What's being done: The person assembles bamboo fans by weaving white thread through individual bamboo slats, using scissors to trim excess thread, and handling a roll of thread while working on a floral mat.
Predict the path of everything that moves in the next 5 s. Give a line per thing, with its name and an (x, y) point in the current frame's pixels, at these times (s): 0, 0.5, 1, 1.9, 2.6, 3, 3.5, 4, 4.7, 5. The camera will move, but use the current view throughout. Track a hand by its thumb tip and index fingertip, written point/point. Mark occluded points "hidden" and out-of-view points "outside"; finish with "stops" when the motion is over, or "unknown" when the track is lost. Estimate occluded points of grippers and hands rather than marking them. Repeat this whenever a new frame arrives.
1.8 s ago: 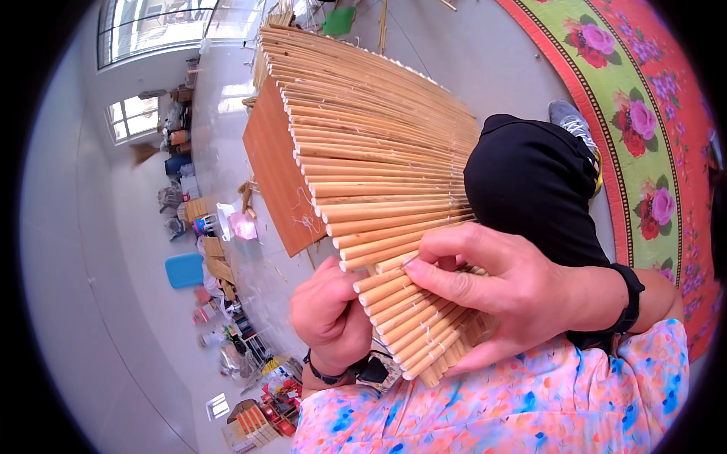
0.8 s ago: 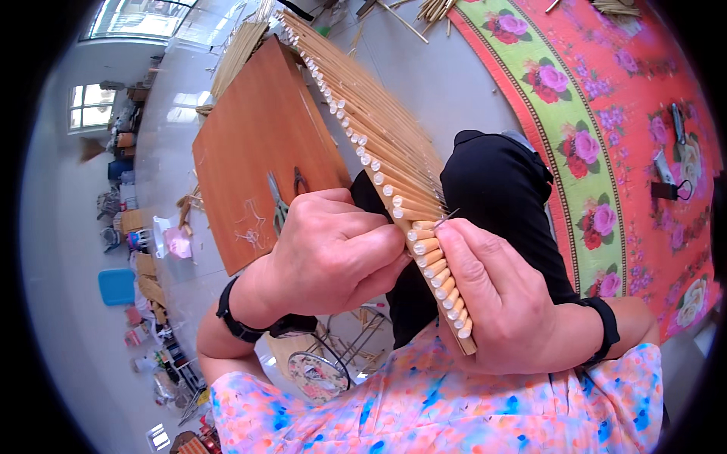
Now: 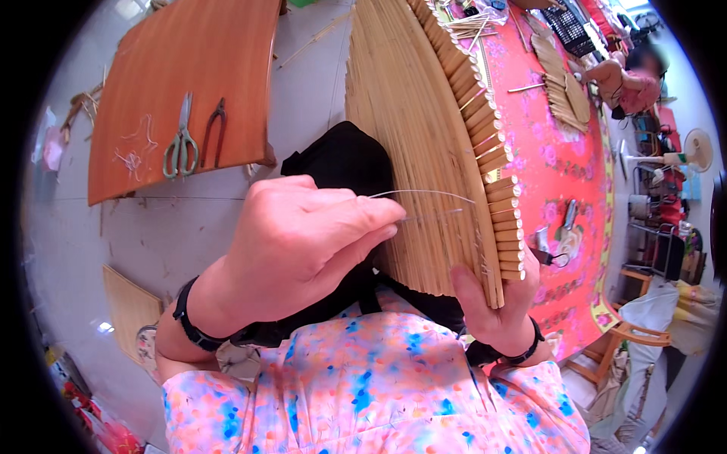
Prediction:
bamboo slat fan panel: (426, 153) (422, 145) (422, 144) (425, 132) (429, 122) (423, 116) (414, 123) (414, 122) (431, 127) (418, 130)
needle with white thread: (429, 213) (433, 204) (436, 206) (395, 212) hidden hidden (382, 212) (418, 194) (470, 172) hidden
left hand: (375, 229)/(390, 217) (386, 220)/(398, 206) (388, 221)/(398, 205) (359, 223)/(384, 207) (338, 226)/(354, 215) (339, 229)/(356, 219) (335, 221)/(364, 210) (369, 209)/(369, 192) (407, 186)/(417, 144) (325, 65)/outside
right hand: (461, 272)/(471, 228) (467, 271)/(473, 239) (467, 270)/(475, 244) (419, 322)/(454, 199) (427, 315)/(454, 194) (427, 313)/(455, 197) (425, 318)/(439, 203) (415, 310)/(446, 197) (433, 264)/(465, 182) (474, 200)/(475, 143)

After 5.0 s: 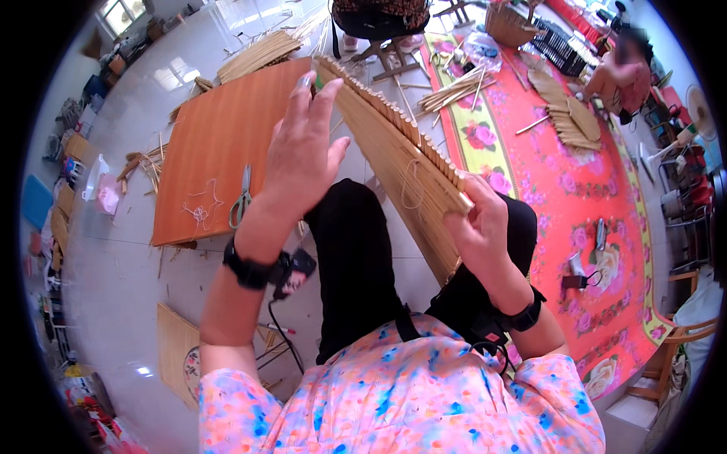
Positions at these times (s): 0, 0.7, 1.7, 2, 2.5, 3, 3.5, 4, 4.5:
bamboo slat fan panel: (403, 170) (444, 140) (412, 129) (422, 144) (438, 158) (442, 162) (445, 154) stops
needle with white thread: hidden hidden hidden hidden hidden hidden (484, 163) (485, 167) (448, 165)
dark rusty pliers: (271, 193) (271, 193) (271, 193) (271, 193) (271, 193) (284, 186) (442, 191) (467, 189) (441, 186)
left hand: (343, 139)/(339, 83) (389, 98)/(375, 73) (428, 194)/(412, 152) (460, 207)/(441, 154) (300, 173)/(285, 160) (290, 192)/(285, 199) (442, 219)/(437, 221) (465, 222)/(465, 207) (437, 216)/(430, 214)
right hand: (453, 210)/(444, 170) (532, 103)/(516, 79) (470, 104)/(472, 95) (462, 106)/(476, 114) (501, 137)/(505, 137) (494, 156)/(503, 177) (507, 160)/(513, 187) (504, 158)/(507, 183) (506, 155)/(514, 179)

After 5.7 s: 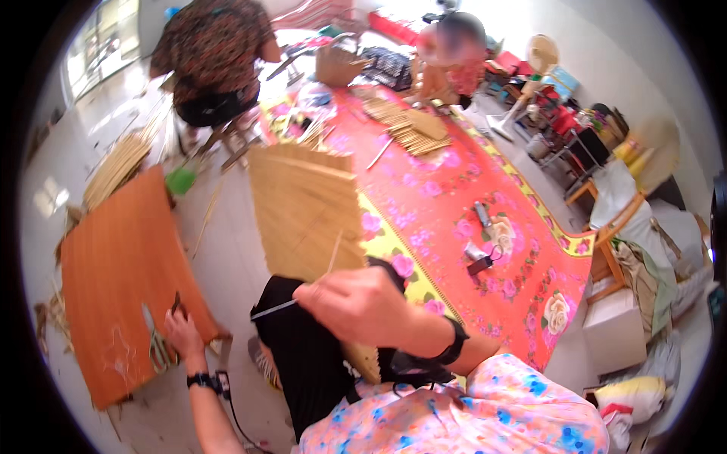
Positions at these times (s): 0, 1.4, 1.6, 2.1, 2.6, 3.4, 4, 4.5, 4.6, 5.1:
needle with white thread: (276, 308) (278, 253) (259, 297) (197, 326) (219, 341) (299, 248) (335, 247) stops
left hand: (188, 316)/(178, 311) (287, 259)/(305, 260) (250, 278)/(261, 287) (182, 320)/(202, 326) (215, 323)/(227, 332) (270, 266)/(283, 255) (312, 263)/(317, 245) (309, 264)/(319, 245) stops
right hand: (313, 303)/(307, 294) (364, 238)/(372, 210) (356, 238)/(369, 207) (324, 263)/(338, 232) (333, 249)/(345, 230) (365, 243)/(372, 232) stops

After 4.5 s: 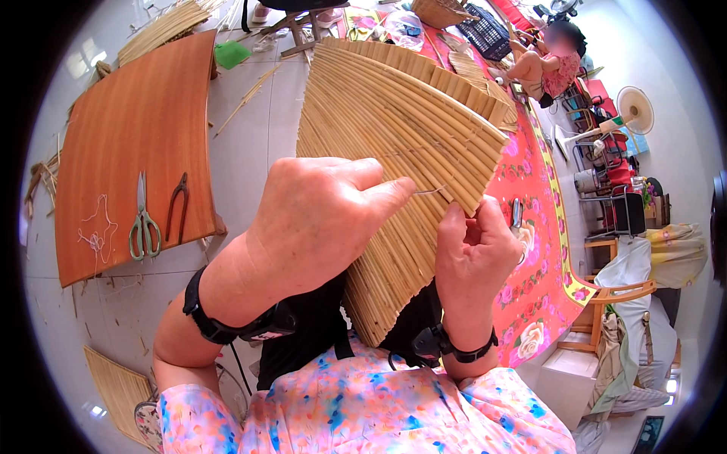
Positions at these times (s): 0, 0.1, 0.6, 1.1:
bamboo slat fan panel: (398, 165) (398, 165) (400, 164) (367, 161)
needle with white thread: (425, 192) (425, 194) (425, 194) (374, 210)
left hand: (381, 201)/(405, 183) (380, 201)/(405, 182) (378, 202)/(403, 183) (338, 219)/(353, 201)
right hand: (450, 206)/(457, 194) (449, 206)/(458, 194) (447, 205)/(456, 194) (397, 221)/(415, 198)

